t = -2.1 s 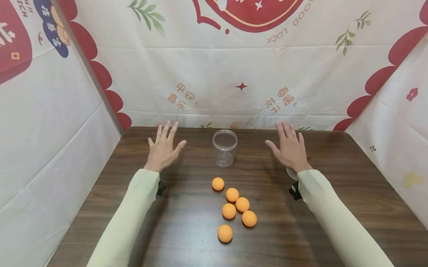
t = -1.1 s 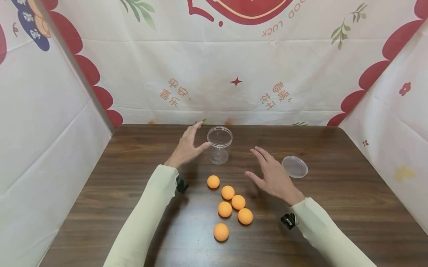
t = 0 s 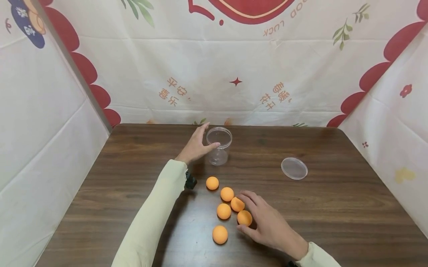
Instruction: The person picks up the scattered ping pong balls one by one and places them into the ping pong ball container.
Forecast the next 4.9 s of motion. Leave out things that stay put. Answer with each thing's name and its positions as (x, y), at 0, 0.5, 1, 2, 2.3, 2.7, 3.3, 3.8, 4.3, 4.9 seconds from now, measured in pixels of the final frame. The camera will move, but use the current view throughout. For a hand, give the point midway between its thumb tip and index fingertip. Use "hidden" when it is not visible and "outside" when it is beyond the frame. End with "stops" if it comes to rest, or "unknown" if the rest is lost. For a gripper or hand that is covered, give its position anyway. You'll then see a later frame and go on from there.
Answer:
orange ping pong ball: (245, 218) (245, 218) (243, 221) (246, 226) (246, 226) (247, 227) (252, 202) (254, 178) (244, 160) (225, 138)
left hand: (221, 133) (224, 135) (224, 136) stops
right hand: (243, 212) (243, 222) (244, 226) (246, 230) (246, 229) (247, 230) (254, 204) (256, 181) (247, 162) (229, 139)

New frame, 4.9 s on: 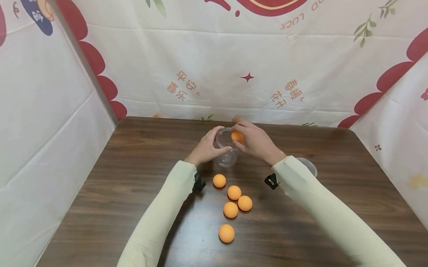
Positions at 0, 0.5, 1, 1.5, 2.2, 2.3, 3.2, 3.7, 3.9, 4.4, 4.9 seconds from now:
orange ping pong ball: (237, 136) (232, 137) (232, 138) (233, 139) (226, 159) stops
right hand: (239, 137) (234, 139) (235, 138) (235, 139) (234, 139) (234, 139) (239, 136) (258, 138) (261, 144) (258, 168) (251, 190)

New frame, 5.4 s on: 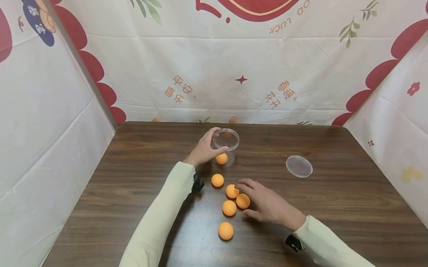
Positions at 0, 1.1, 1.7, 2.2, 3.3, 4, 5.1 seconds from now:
orange ping pong ball: (243, 201) (245, 205) (247, 207) (248, 208) (255, 190) (259, 172) (246, 146)
right hand: (246, 199) (246, 211) (248, 210) (249, 211) (257, 193) (261, 175) (247, 148)

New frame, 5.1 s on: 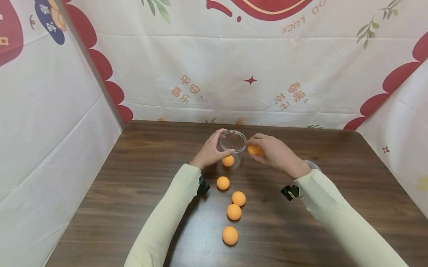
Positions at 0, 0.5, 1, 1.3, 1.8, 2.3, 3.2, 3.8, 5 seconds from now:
orange ping pong ball: (254, 149) (242, 139) (235, 139) (235, 138) (235, 138) (235, 153) stops
right hand: (255, 151) (244, 142) (236, 142) (236, 141) (236, 142) (236, 142) (243, 143) (247, 161) (242, 201)

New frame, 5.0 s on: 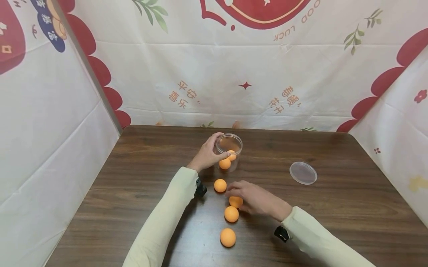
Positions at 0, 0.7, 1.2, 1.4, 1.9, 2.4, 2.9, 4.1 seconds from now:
orange ping pong ball: (235, 201) (237, 202) (240, 202) (241, 201) (245, 188) (248, 166) (243, 152) (229, 145)
right hand: (238, 202) (240, 206) (242, 206) (243, 205) (248, 190) (250, 169) (247, 154) (230, 146)

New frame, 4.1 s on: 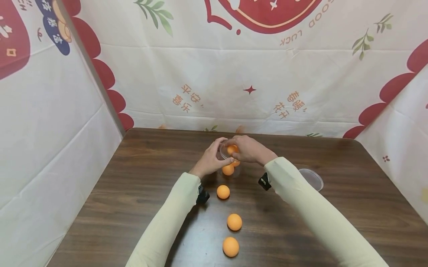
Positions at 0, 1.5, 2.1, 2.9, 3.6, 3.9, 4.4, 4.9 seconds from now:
orange ping pong ball: (233, 150) (227, 158) stops
left hand: (237, 149) (238, 150) (237, 150) (235, 149) (228, 163) (234, 176) (241, 189) (239, 194)
right hand: (234, 151) (240, 146) (242, 148) stops

